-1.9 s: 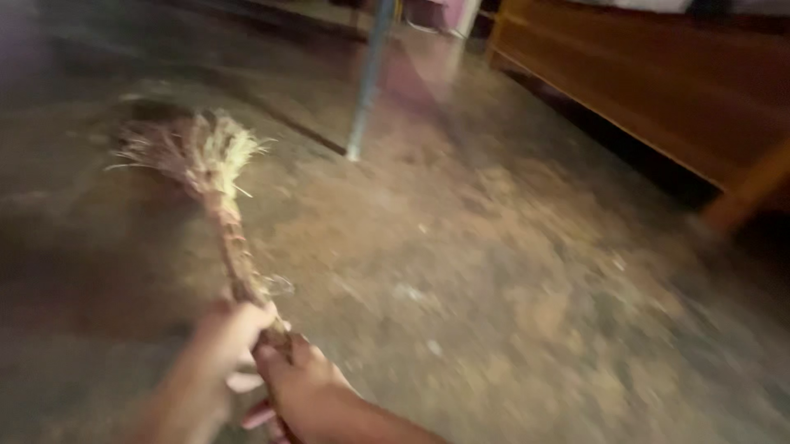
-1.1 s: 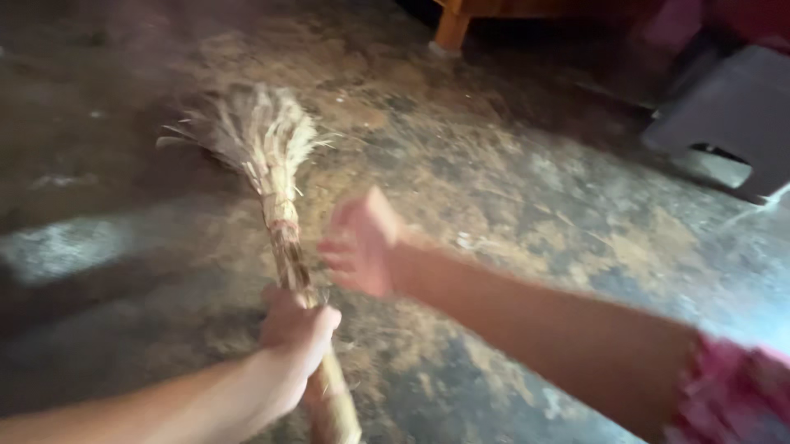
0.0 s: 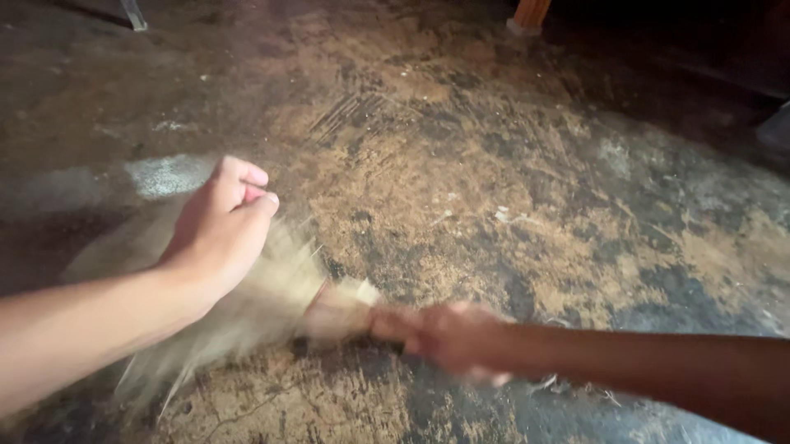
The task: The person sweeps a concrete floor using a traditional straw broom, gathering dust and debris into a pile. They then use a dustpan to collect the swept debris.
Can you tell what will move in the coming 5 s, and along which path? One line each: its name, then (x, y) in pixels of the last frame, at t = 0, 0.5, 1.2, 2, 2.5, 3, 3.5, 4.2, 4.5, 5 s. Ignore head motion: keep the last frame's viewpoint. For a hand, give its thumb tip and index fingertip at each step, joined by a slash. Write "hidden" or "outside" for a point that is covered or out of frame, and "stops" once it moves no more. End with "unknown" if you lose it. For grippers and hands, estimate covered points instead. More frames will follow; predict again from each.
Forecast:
straw broom: (401, 326) (448, 245) (610, 249) (300, 162) (334, 142) (343, 179) (231, 133) (353, 106) (336, 93) (291, 211)
left hand: (273, 197)/(262, 183) (271, 187)/(274, 171) (407, 163)/(401, 148) (181, 128)/(181, 111) (156, 113)/(158, 107) (201, 133)/(191, 137) (187, 104)/(190, 112) (227, 119)/(221, 119) (217, 125)/(213, 126) (32, 156)/outside
right hand: (402, 344)/(398, 320) (431, 267)/(411, 234) (595, 258)/(583, 217) (298, 173)/(311, 182) (328, 164)/(342, 132) (338, 194)/(342, 182) (218, 152)/(222, 132) (354, 126)/(364, 120) (326, 98)/(340, 85) (326, 220)/(272, 216)

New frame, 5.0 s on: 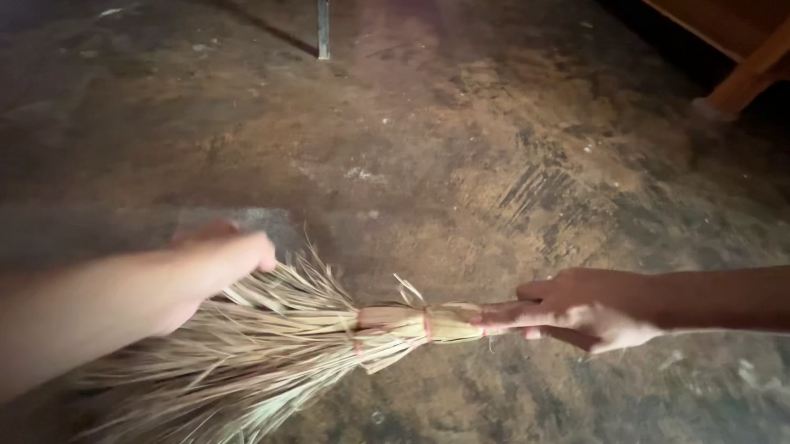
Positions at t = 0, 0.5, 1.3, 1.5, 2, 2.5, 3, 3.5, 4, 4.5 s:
straw broom: (494, 319) (612, 228) (590, 165) (562, 126) (470, 149) (504, 142) (579, 155) (408, 99) (562, 117) (489, 87)
left hand: (263, 209)/(222, 206) (376, 205)/(341, 197) (532, 142)/(517, 137) (537, 106)/(516, 119) (504, 151)/(464, 143) (556, 154)/(485, 150) (526, 123)/(510, 128) (440, 108)/(431, 129) (579, 138)/(556, 135) (522, 101)/(498, 112)
right hand: (532, 339)/(476, 323) (629, 236)/(615, 251) (592, 177)/(575, 152) (553, 142)/(550, 120) (462, 173)/(468, 165) (514, 174)/(515, 162) (574, 177)/(586, 150) (422, 116)/(426, 116) (536, 142)/(544, 142) (487, 133)/(489, 126)

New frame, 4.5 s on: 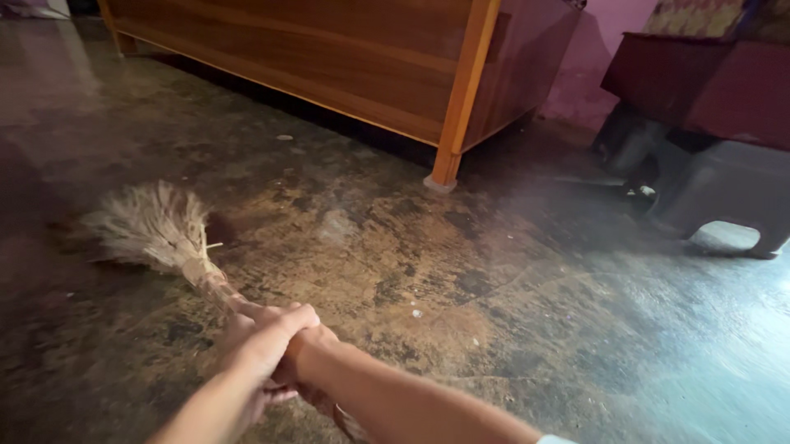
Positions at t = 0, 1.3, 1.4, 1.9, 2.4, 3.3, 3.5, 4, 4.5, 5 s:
straw broom: (235, 305) (616, 380) (616, 388) (737, 387) outside (637, 372) (619, 339) (747, 343) (565, 273) (764, 328)
left hand: (301, 308)/(271, 323) (579, 333)/(550, 337) (590, 360)/(562, 372) (583, 359)/(556, 365) (615, 365)/(592, 367) (651, 325)/(618, 340) (604, 325)/(574, 327) (636, 316)/(616, 319) (515, 275)/(502, 292) (663, 276)/(628, 294)
right hand: (279, 369)/(271, 345) outside/(684, 363) (651, 441)/(611, 355) (723, 390)/(704, 352) outside (694, 398)/(650, 338) (643, 343)/(621, 319) (751, 357)/(756, 335) (559, 279)/(556, 260) (756, 327)/(751, 319)

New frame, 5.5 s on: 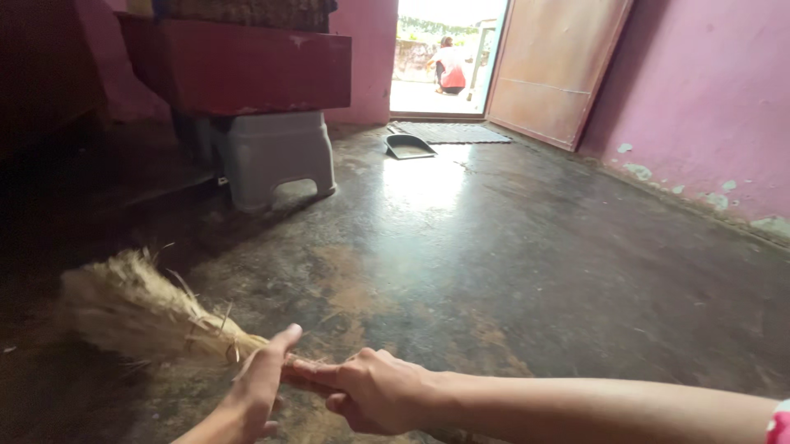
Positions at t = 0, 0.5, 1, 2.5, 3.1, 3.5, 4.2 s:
straw broom: (296, 369) (401, 290) (87, 366) (230, 275) (117, 329) (246, 304) (224, 324)
left hand: (291, 325)/(286, 348) (292, 307)/(265, 309) (108, 328)/(97, 349) (246, 280)/(249, 278) (157, 321)/(115, 301) (247, 313)/(249, 316) (218, 336)/(199, 326)
right hand: (340, 398)/(290, 363) (398, 304)/(392, 296) (94, 349)/(108, 310) (231, 288)/(227, 307) (115, 364)/(128, 357) (238, 333)/(255, 347) (242, 357)/(266, 359)

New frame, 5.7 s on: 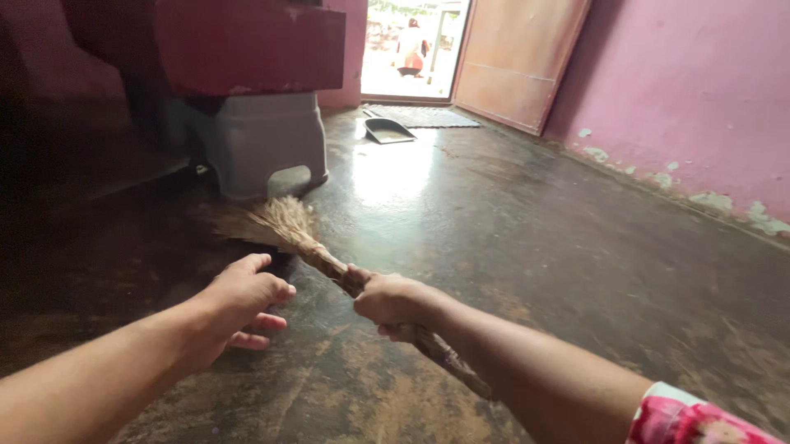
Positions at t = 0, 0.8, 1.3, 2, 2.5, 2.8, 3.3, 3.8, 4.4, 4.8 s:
straw broom: (346, 279) (389, 302) (455, 366) (514, 396) (507, 303) (515, 366) (473, 309) (499, 331) (401, 336) (376, 311)
left hand: (290, 288)/(266, 259) (365, 269)/(366, 285) (376, 380)/(364, 371) (326, 339)/(337, 324) (352, 345)/(365, 330) (357, 342)/(371, 329) (399, 310)/(409, 304) (530, 316)/(530, 345) (405, 336)/(425, 338) (368, 318)/(358, 304)
right hand: (370, 305)/(351, 259) (493, 390)/(466, 335) (452, 385)/(445, 375) (519, 404)/(508, 397) (502, 308)/(504, 306) (518, 366)/(520, 368) (467, 302)/(468, 316) (488, 308)/(470, 317) (387, 333)/(380, 346) (372, 331)/(384, 301)

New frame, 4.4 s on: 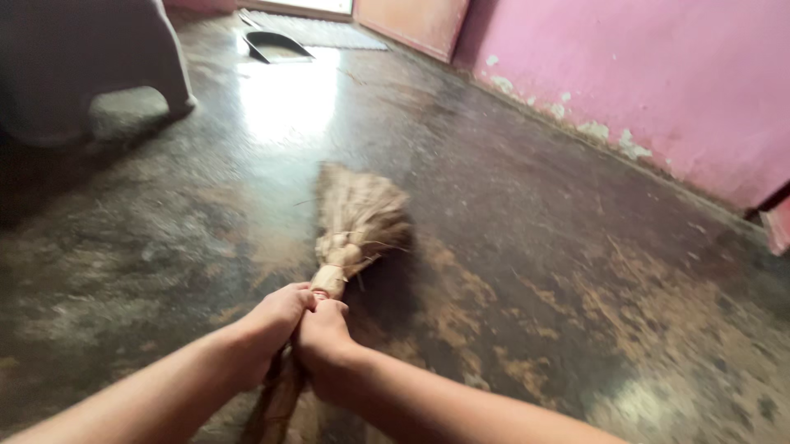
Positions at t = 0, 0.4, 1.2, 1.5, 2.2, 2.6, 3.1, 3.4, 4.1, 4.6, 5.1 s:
straw broom: (318, 302) (283, 281) (227, 343) (181, 354) (213, 217) (200, 211) (235, 216) (279, 174) (298, 214) (359, 171) (437, 254)
left hand: (323, 304)/(348, 302) (273, 291)/(257, 274) (212, 362)/(211, 364) (156, 331)/(164, 338) (204, 236)/(209, 247) (171, 228)/(175, 234) (216, 200)/(226, 204) (284, 196)/(286, 195) (281, 196)/(289, 213) (265, 172)/(269, 192) (306, 172)/(301, 196)
right hand: (302, 300)/(294, 315) (279, 309)/(291, 266) (239, 366)/(250, 337) (201, 392)/(155, 353) (250, 248)/(211, 232) (231, 235)/(189, 195) (258, 247)/(243, 206) (297, 188)/(276, 168) (319, 219)/(292, 190) (364, 183)/(352, 153) (466, 270)/(438, 237)

